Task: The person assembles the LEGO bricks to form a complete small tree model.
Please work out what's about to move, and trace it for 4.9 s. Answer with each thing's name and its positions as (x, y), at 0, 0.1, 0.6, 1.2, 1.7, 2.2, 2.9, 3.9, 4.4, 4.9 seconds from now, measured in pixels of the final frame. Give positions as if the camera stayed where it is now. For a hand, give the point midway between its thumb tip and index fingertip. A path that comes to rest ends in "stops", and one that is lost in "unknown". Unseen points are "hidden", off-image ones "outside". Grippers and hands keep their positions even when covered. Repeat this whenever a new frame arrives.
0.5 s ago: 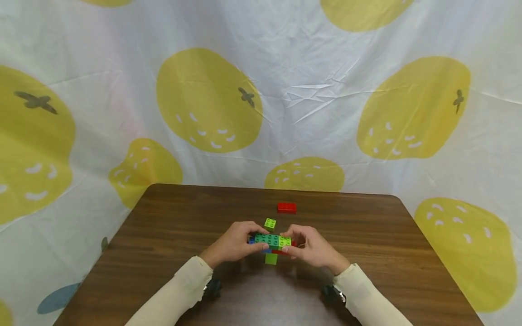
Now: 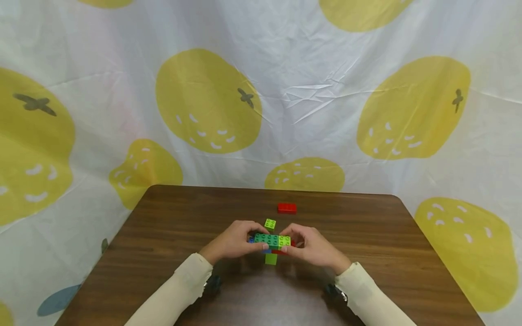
red rectangular LEGO brick: (286, 208) (286, 208) (286, 208) (286, 208) (286, 208) (286, 208) (286, 208) (281, 211) (276, 220) (272, 232)
right hand: (283, 240) (283, 240) (283, 239) (287, 221) (286, 208) (288, 200) (286, 205) (280, 208) (277, 217) (273, 229)

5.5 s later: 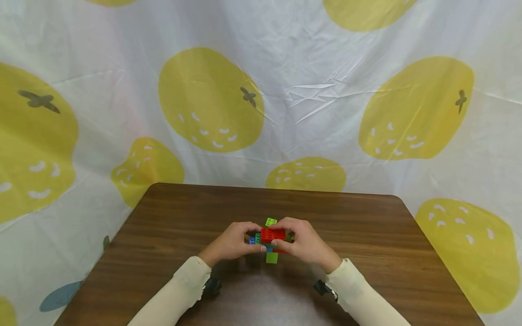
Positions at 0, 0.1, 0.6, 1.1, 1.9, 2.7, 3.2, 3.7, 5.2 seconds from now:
left hand: (269, 237) (269, 237) (269, 238) (268, 237) (268, 239) (268, 239) (264, 217) (267, 210) (266, 218)

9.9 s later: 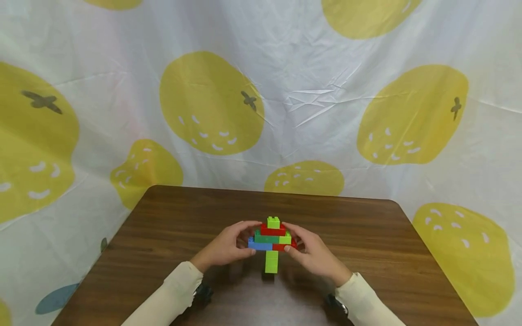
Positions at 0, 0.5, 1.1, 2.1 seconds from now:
multicolored LEGO tree model: (272, 245) (273, 239) (271, 229) (271, 233)
red rectangular LEGO brick: (273, 231) (274, 224) (271, 216) (271, 222)
lime green square LEGO brick: (273, 223) (273, 216) (272, 209) (271, 216)
left hand: (263, 233) (264, 227) (264, 219) (264, 225)
right hand: (284, 232) (284, 228) (282, 220) (281, 226)

